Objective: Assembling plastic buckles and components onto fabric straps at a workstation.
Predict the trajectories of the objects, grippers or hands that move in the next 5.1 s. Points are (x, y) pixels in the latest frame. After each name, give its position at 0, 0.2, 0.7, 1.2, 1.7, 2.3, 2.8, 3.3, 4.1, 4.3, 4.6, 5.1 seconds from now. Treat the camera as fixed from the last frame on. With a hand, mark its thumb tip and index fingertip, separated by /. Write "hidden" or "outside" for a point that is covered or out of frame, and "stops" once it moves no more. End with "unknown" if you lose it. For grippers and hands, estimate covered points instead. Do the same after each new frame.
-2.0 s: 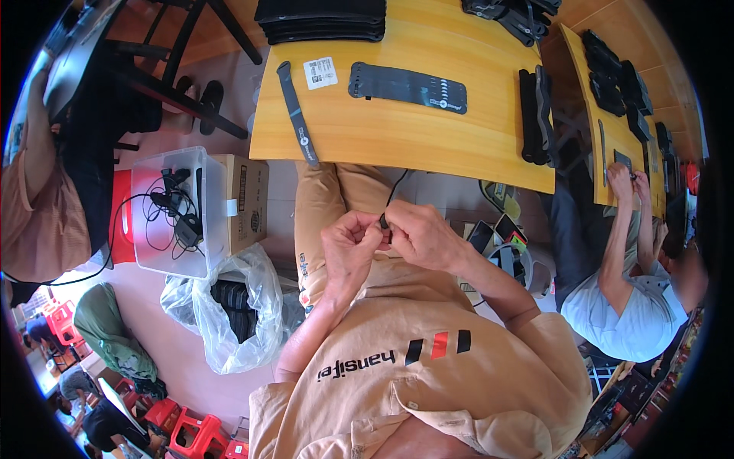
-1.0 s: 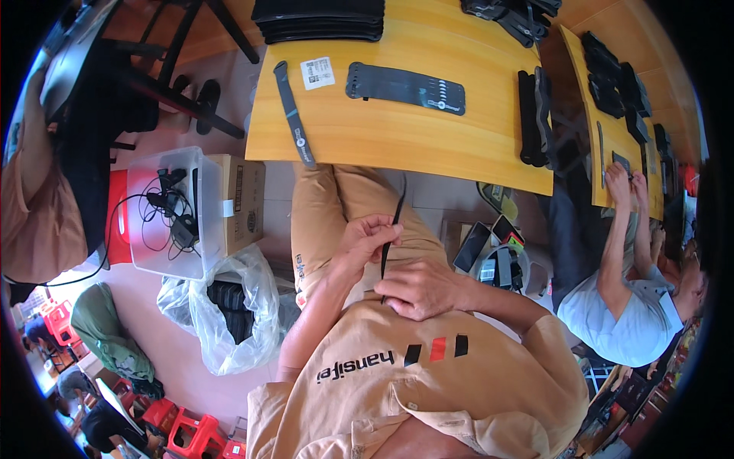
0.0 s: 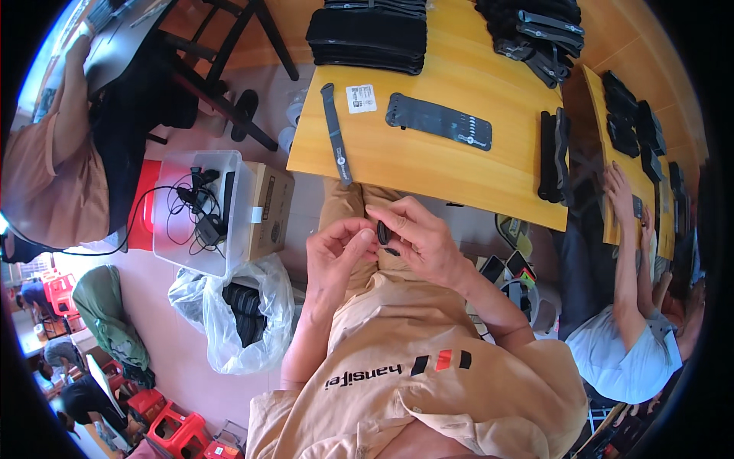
gray hook-and-loop strap with logo: (382, 233) (382, 240) (384, 238) (381, 238) (381, 239) (385, 248) (388, 253) (387, 253) (386, 256) (382, 239) (385, 244) (411, 243)
gray hook-and-loop strap with logo: (381, 233) (381, 240) (383, 238) (380, 238) (380, 239) (384, 248) (388, 253) (387, 253) (386, 256) (380, 237) (383, 244) (409, 243)
left hand: (368, 233)/(371, 224) (370, 235)/(375, 231) (375, 238)/(379, 235) (375, 240)/(377, 237) (373, 240)/(378, 237) (371, 230)/(376, 232) (378, 238)/(378, 232) (376, 239)/(376, 232) (374, 238)/(375, 231) (372, 238)/(374, 233) (370, 237)/(378, 238) (406, 250)/(410, 246)
right hand: (388, 243)/(374, 208) (389, 248)/(371, 215) (391, 250)/(373, 218) (388, 245)/(369, 217) (390, 243)/(369, 218) (383, 246)/(378, 211) (385, 249)/(377, 213) (383, 248)/(373, 211) (382, 248)/(373, 213) (381, 250)/(371, 216) (386, 256)/(376, 225) (423, 250)/(423, 241)

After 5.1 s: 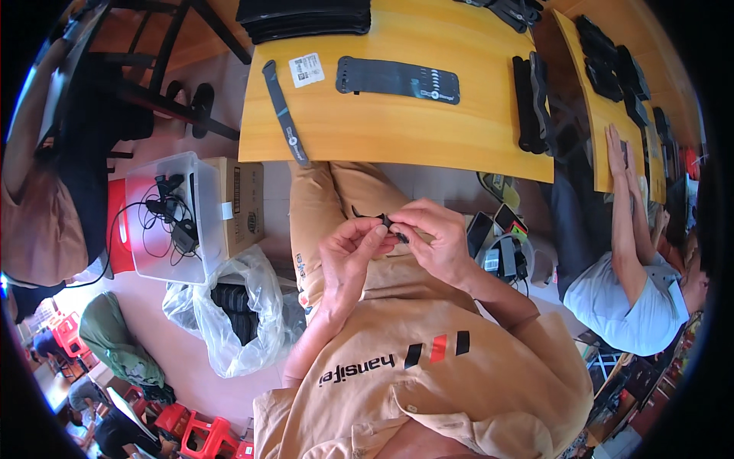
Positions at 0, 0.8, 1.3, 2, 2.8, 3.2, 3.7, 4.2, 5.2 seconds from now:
gray hook-and-loop strap with logo: (383, 219) (387, 217) (384, 217) (370, 213) (378, 212) (383, 223) (382, 224) (378, 219) (386, 238)
gray hook-and-loop strap with logo: (382, 219) (386, 217) (383, 217) (370, 213) (378, 212) (382, 223) (381, 224) (377, 219) (384, 238)
left hand: (379, 227)/(384, 222) (381, 223)/(385, 218) (379, 221)/(382, 218) (383, 224)/(384, 222) (386, 216)/(383, 219) (383, 219)/(382, 232) (378, 221)/(376, 232) (375, 221)/(373, 233) (380, 232)/(376, 254)
right hand: (398, 225)/(395, 215) (401, 219)/(396, 211) (399, 221)/(393, 212) (398, 227)/(393, 217) (397, 219)/(393, 214) (394, 221)/(389, 216) (391, 220)/(385, 218) (395, 222)/(388, 220) (397, 243)/(397, 254)

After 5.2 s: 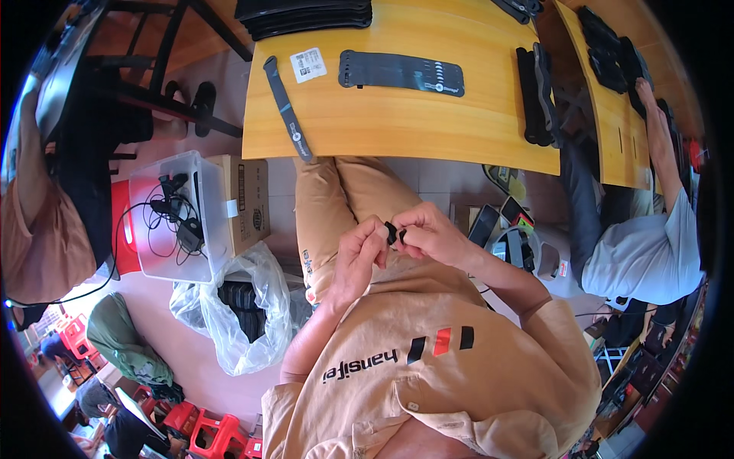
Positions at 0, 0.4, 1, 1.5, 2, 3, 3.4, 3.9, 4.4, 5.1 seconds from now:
gray hook-and-loop strap with logo: (391, 233) (391, 242) (386, 244) (386, 231) (387, 218) (383, 244) (393, 225) (480, 186) (438, 213) (416, 225)
gray hook-and-loop strap with logo: (389, 233) (390, 242) (383, 247) (382, 236) (381, 224) (380, 248) (372, 218) (146, 273) (182, 132) (272, 120)
left hand: (385, 227)/(381, 249) (386, 234)/(378, 253) (373, 226)/(374, 249) (372, 209)/(372, 231) (374, 210)/(377, 239) (351, 199)/(361, 234) (378, 212)/(385, 237) (129, 306)/(147, 317) (145, 188)/(160, 175) (260, 172)/(270, 170)
right hand: (403, 237)/(403, 249) (404, 241)/(400, 252) (394, 231)/(405, 255) (387, 219)/(393, 231) (395, 209)/(408, 226) (402, 186)/(412, 213) (387, 203)/(393, 220) (518, 152)/(504, 172) (458, 175)/(451, 200) (437, 186)/(435, 212)

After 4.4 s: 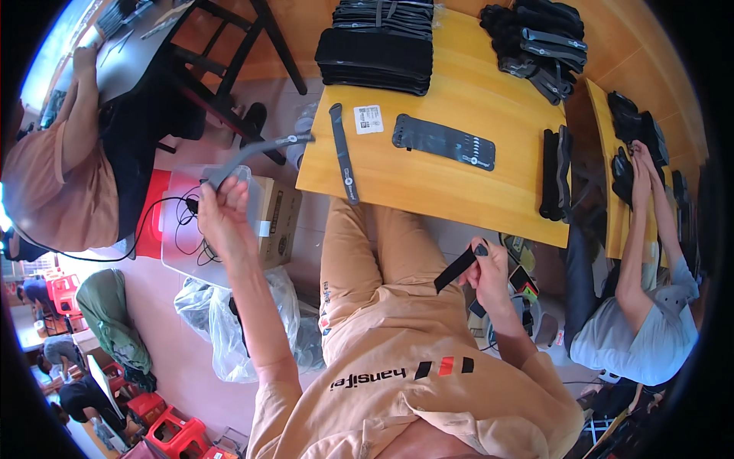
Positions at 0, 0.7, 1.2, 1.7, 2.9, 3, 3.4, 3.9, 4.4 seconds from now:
gray hook-and-loop strap with logo: (456, 269) (436, 276) (439, 271) (445, 261) (440, 196) (442, 189) (438, 169) (439, 164) (439, 160)
gray hook-and-loop strap with logo: (255, 148) (330, 160) (323, 155) stops
left hand: (204, 185)/(220, 178) (307, 202)/(316, 203) (311, 195)/(314, 199) (318, 213)/(300, 205) (400, 177)/(403, 172) (399, 172)/(403, 166) (394, 153)/(392, 151) (392, 147)/(386, 151) (392, 145)/(387, 148)
right hand: (479, 239)/(469, 259) (460, 246)/(454, 267) (459, 243)/(452, 265) (463, 234)/(454, 252) (485, 214)/(480, 209) (487, 205)/(483, 201) (486, 187)/(485, 186) (485, 181)/(487, 176) (486, 178)/(487, 174)

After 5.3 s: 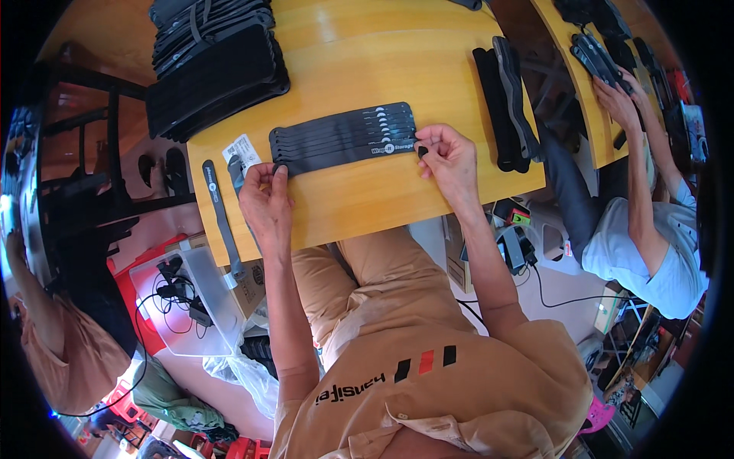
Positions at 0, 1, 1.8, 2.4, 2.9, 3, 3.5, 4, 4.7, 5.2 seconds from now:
gray hook-and-loop strap with logo: (239, 185) (239, 185) (239, 185) (239, 185) (239, 185) (239, 185) (250, 188) (260, 203) (349, 195) (350, 160)
left hand: (283, 167)/(280, 171) (282, 165)/(278, 170) (283, 165)/(276, 169) (281, 164)/(268, 166) (345, 158)/(301, 124) (350, 156)/(307, 122) (249, 188)/(225, 179) (249, 193)/(240, 188) (282, 205)/(277, 203) (284, 171)/(280, 174)
right hand: (417, 145)/(417, 137) (419, 143)/(422, 138) (417, 143)/(420, 141) (421, 141)/(422, 136) (376, 138)/(382, 99) (364, 139)/(373, 97) (396, 131)/(397, 112) (378, 178)/(371, 160) (417, 186)/(409, 186) (417, 150)/(416, 148)

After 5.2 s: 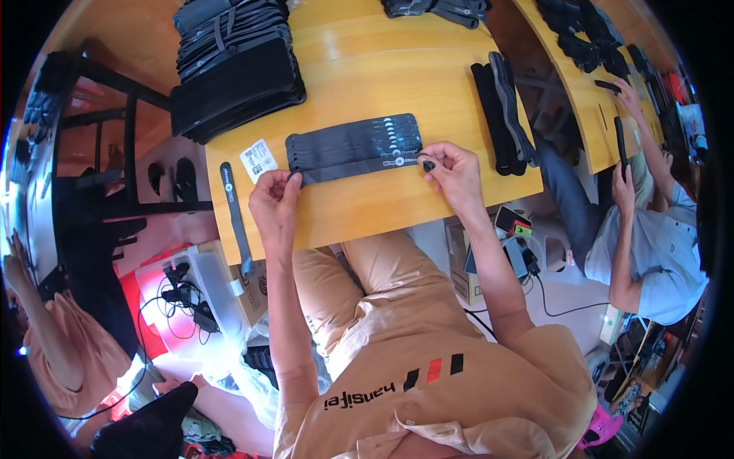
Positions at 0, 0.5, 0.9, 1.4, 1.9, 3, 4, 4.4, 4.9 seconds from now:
gray hook-and-loop strap with logo: (235, 219) (235, 219) (235, 219) (235, 219) (235, 219) (235, 219) (227, 226) (331, 276) (364, 260)
left hand: (297, 176)/(293, 179) (297, 174)/(293, 177) (298, 176)/(293, 178) (300, 173)/(293, 177) (297, 175)/(293, 178) (296, 171)/(285, 175) (222, 193)/(211, 189) (312, 258)/(310, 246) (327, 267)/(328, 259)
right hand: (421, 158)/(420, 156) (420, 154)/(421, 151) (419, 156)/(421, 155) (421, 156)/(422, 154) (419, 156)/(420, 155) (429, 151)/(428, 146) (424, 177)/(420, 164) (370, 243)/(358, 225) (420, 225)/(416, 222)

